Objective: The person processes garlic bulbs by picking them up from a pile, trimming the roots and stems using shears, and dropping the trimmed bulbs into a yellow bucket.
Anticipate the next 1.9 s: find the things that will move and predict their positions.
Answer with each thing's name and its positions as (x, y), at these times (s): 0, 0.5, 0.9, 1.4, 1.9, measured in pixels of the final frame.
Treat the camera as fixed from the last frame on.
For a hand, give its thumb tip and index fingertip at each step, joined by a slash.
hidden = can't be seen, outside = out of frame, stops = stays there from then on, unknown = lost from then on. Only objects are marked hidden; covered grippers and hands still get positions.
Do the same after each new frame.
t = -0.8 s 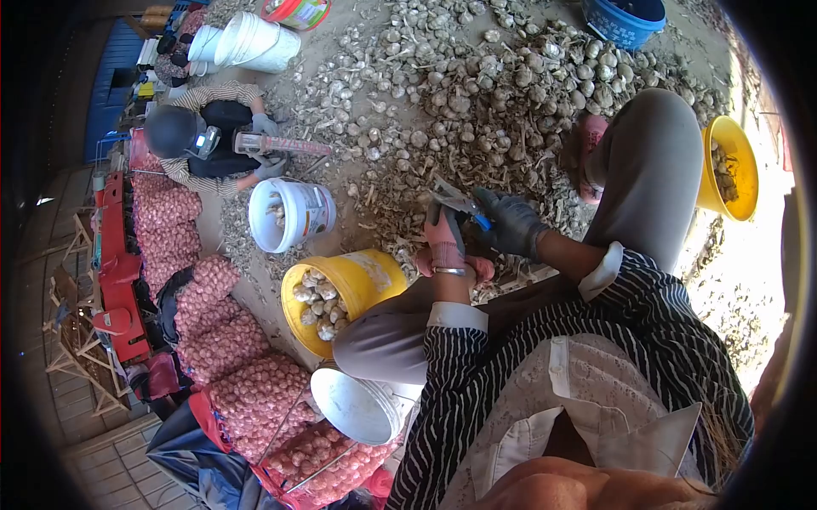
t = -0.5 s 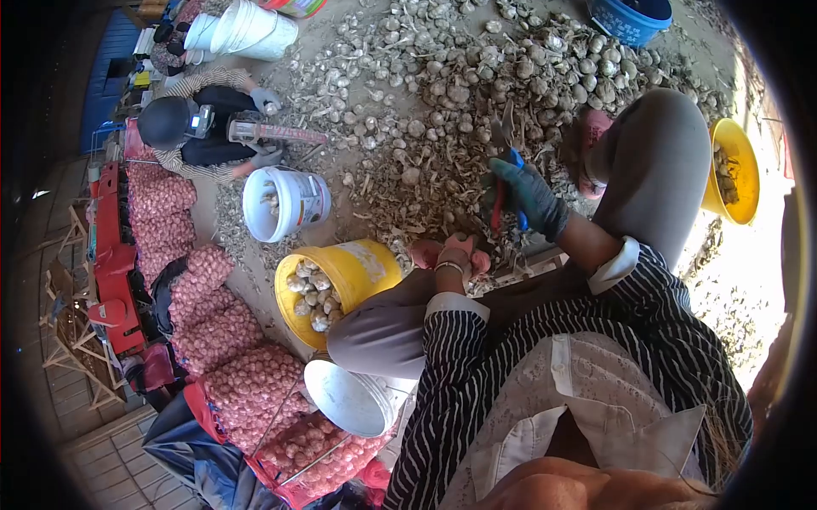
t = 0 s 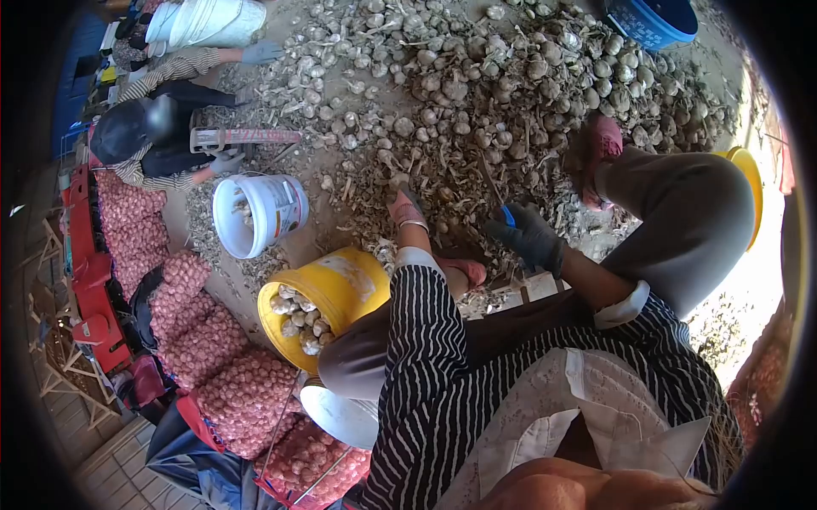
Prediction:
blue-handled shears: (499, 199) (491, 203) (494, 210) (492, 232) (472, 241)
garlic bulb: (400, 184) (399, 166) (498, 275) (511, 425) (428, 349)
left hand: (398, 183)/(401, 193) (403, 178)/(397, 178) (458, 200)/(432, 181) (412, 230)/(420, 220) (450, 233)/(417, 215)
right hand: (490, 227)/(493, 226) (487, 228)/(501, 218) (499, 237)/(510, 222) (494, 264)/(502, 254) (491, 252)/(498, 227)

